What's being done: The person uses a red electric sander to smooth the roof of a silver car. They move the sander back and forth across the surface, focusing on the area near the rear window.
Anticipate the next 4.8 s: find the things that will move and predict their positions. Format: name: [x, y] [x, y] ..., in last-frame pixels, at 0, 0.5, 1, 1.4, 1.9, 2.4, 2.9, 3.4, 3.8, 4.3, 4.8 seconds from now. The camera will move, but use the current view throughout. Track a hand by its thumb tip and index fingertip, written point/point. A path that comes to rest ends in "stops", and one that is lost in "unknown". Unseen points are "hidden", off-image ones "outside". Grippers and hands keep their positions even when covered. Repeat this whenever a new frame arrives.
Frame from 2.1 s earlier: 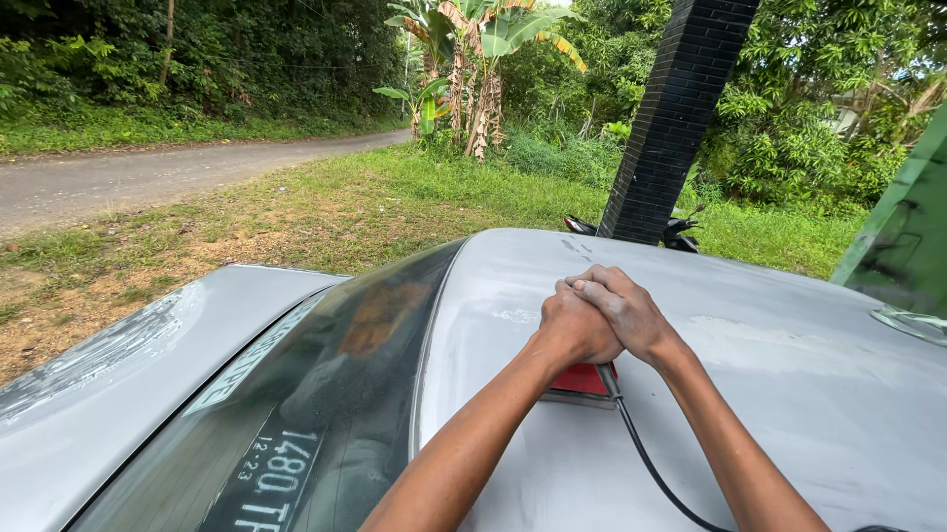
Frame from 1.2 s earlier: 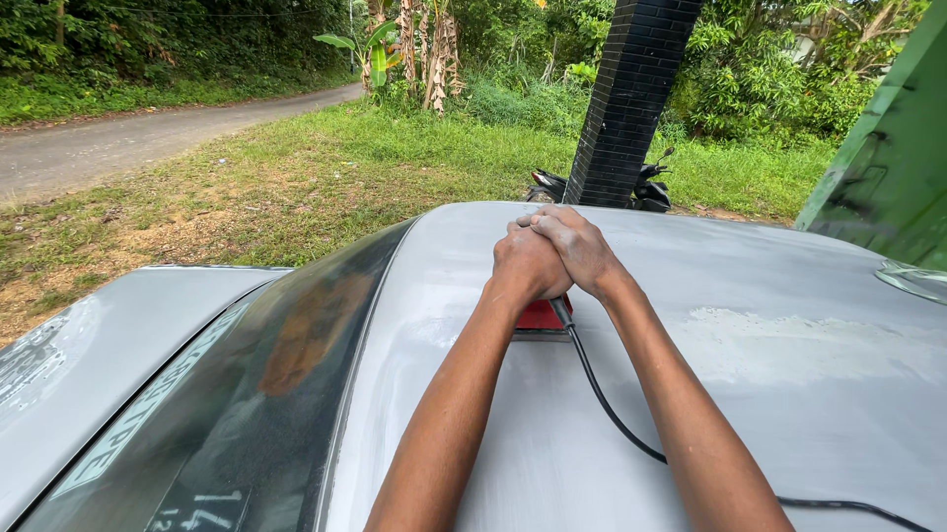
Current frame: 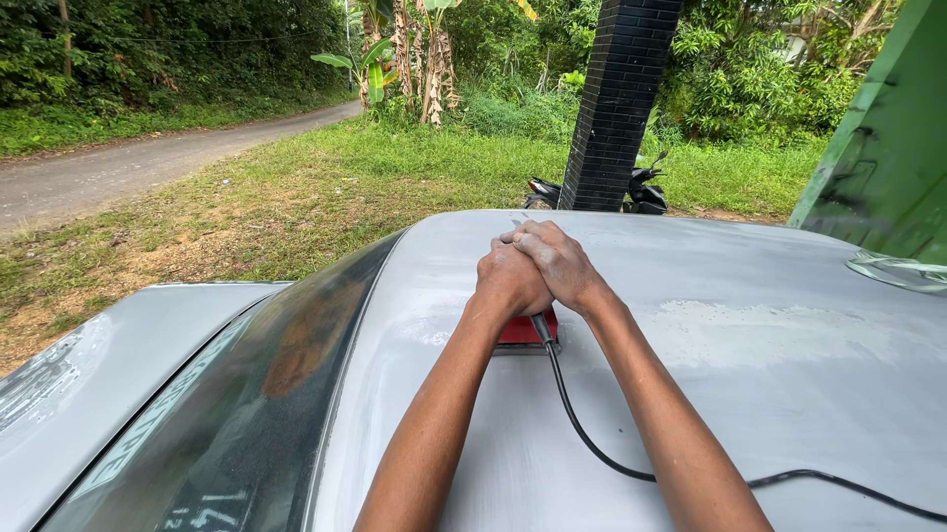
red corded electric sander: [525, 322] [530, 351] [539, 398] [559, 459] outside outside [574, 425] [554, 340] [550, 302] [554, 304] [556, 312]
left hand: [555, 270]/[524, 249] [569, 300]/[532, 270] [590, 349]/[547, 304] [614, 400]/[561, 343] [669, 516]/[608, 437] [662, 529]/[603, 452] [609, 362]/[565, 321] [589, 288]/[559, 266] [578, 260]/[556, 242] [583, 261]/[556, 241] [586, 267]/[560, 246]
right hand: [518, 237]/[510, 252] [511, 259]/[499, 271] [520, 297]/[507, 308] [549, 348]/[531, 357] [623, 479]/[572, 471] [637, 505]/[597, 508] [569, 320]/[554, 335] [549, 248]/[535, 263] [545, 218]/[528, 229] [551, 220]/[537, 232] [553, 223]/[535, 233]

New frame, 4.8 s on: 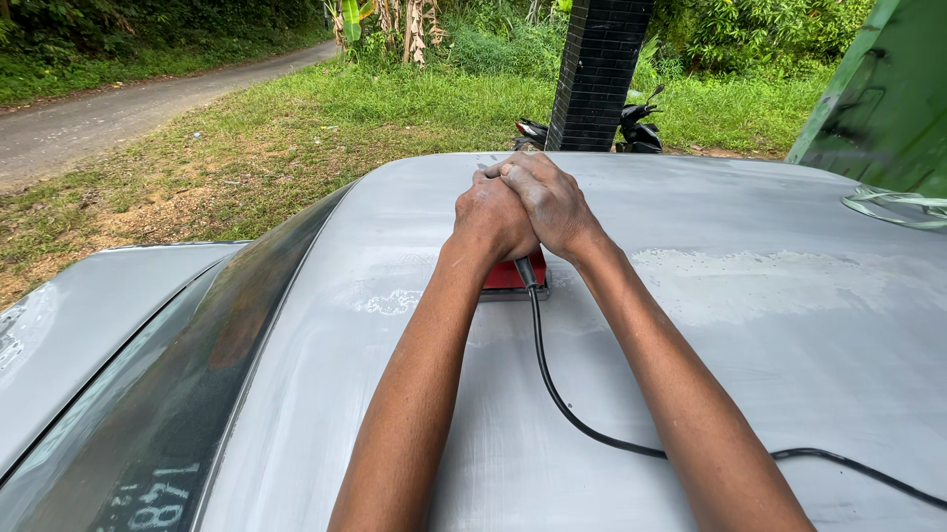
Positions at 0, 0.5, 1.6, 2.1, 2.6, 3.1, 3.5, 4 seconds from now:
red corded electric sander: [512, 267] [516, 277] [527, 299] [531, 316] [532, 334] [533, 367] [542, 411] [574, 476]
left hand: [545, 215]/[519, 191] [550, 226]/[525, 205] [567, 242]/[534, 221] [576, 256]/[537, 228] [572, 271]/[540, 251] [578, 299]/[541, 271] [591, 339]/[548, 302] [631, 399]/[587, 353]
right hand: [502, 164]/[484, 177] [503, 172]/[486, 186] [517, 190]/[497, 204] [522, 203]/[500, 219] [525, 217]/[505, 240] [519, 244]/[496, 257] [529, 284]/[497, 293] [575, 343]/[534, 339]

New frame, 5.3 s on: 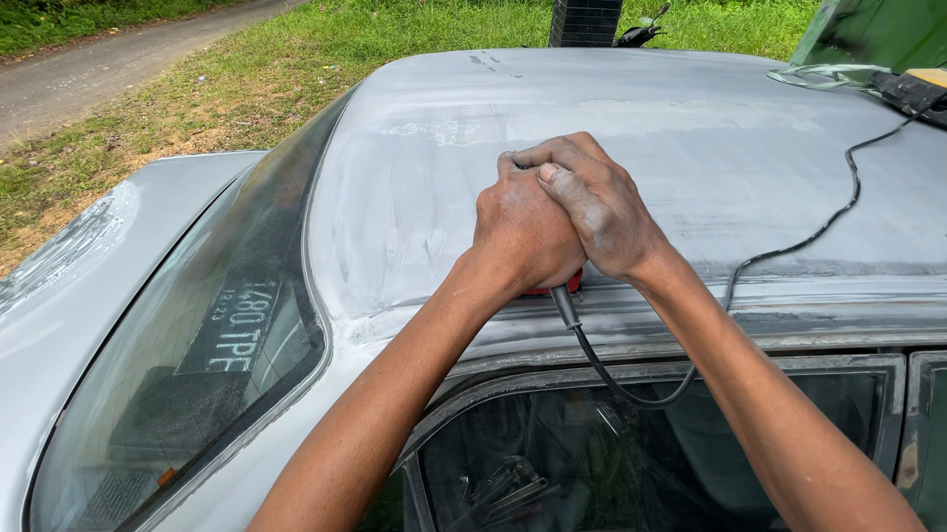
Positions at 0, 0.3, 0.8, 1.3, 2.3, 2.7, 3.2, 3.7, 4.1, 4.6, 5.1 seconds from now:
red corded electric sander: [547, 276] [555, 248] [539, 197] [526, 142] [523, 110] [525, 122] [528, 137] [534, 150] [537, 167] [548, 185] [562, 203]
left hand: [596, 220]/[575, 211] [592, 193]/[571, 190] [574, 139]/[558, 135] [554, 88]/[537, 83] [546, 58]/[532, 60] [547, 77]/[533, 78] [554, 87]/[537, 90] [568, 111]/[540, 101] [575, 122]/[546, 117] [585, 134]/[560, 129] [604, 147]/[579, 146]
right hand: [540, 164]/[505, 166] [552, 140]/[519, 148] [537, 94]/[509, 106] [522, 49]/[501, 61] [519, 28]/[504, 33] [519, 31]/[501, 42] [526, 48]/[506, 53] [530, 57]/[511, 66] [538, 69]/[513, 79] [549, 86]/[524, 93] [569, 102]/[539, 109]

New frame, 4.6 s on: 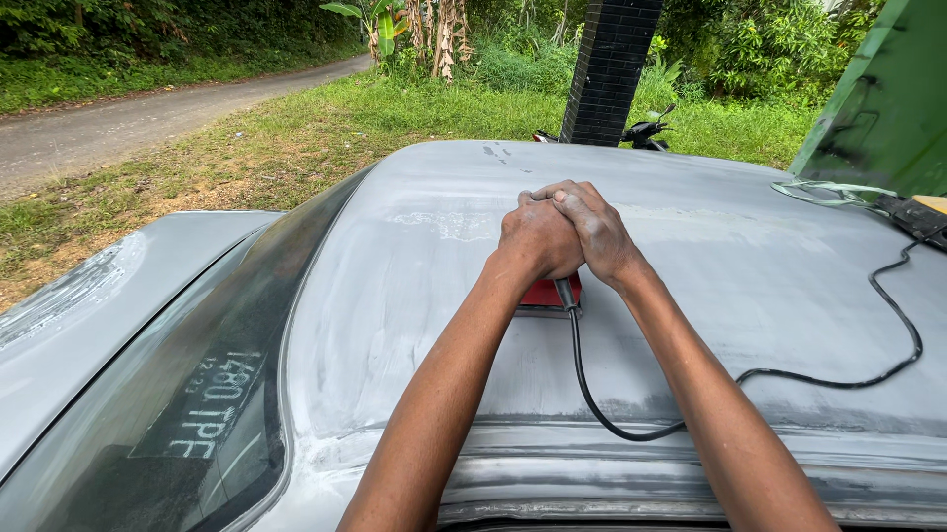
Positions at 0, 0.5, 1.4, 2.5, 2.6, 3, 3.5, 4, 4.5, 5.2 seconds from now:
red corded electric sander: [549, 285] [561, 307] [573, 361] [584, 320] [580, 308] [575, 268] [558, 234] [549, 211] [558, 209] [560, 231]
left hand: [588, 240]/[564, 230] [606, 256]/[582, 249] [629, 299]/[599, 296] [628, 258]/[605, 255] [626, 249]/[604, 247] [613, 220]/[590, 218] [586, 189]/[573, 191] [571, 168]/[558, 169] [577, 170]/[567, 170] [583, 192]/[567, 189]
right hand: [554, 193]/[529, 196] [572, 212]/[543, 214] [590, 257]/[553, 259] [604, 221]/[569, 221] [599, 212]/[566, 212] [589, 181]/[563, 184] [566, 153]/[547, 162] [551, 134]/[538, 137] [560, 135]/[548, 137] [569, 154]/[549, 157]

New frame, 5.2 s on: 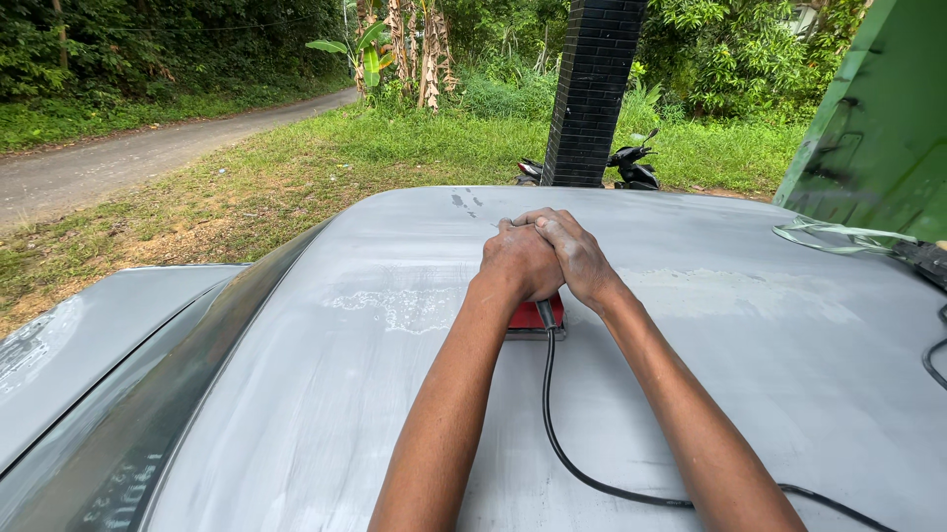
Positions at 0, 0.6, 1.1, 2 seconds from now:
red corded electric sander: [533, 307] [543, 360] [567, 413] outside
left hand: [557, 262]/[540, 253] [578, 310]/[552, 291] [616, 350]/[584, 333] [711, 469]/[649, 442]
right hand: [536, 219]/[515, 220] [553, 261]/[524, 256] [584, 302]/[546, 291] [664, 407]/[605, 385]

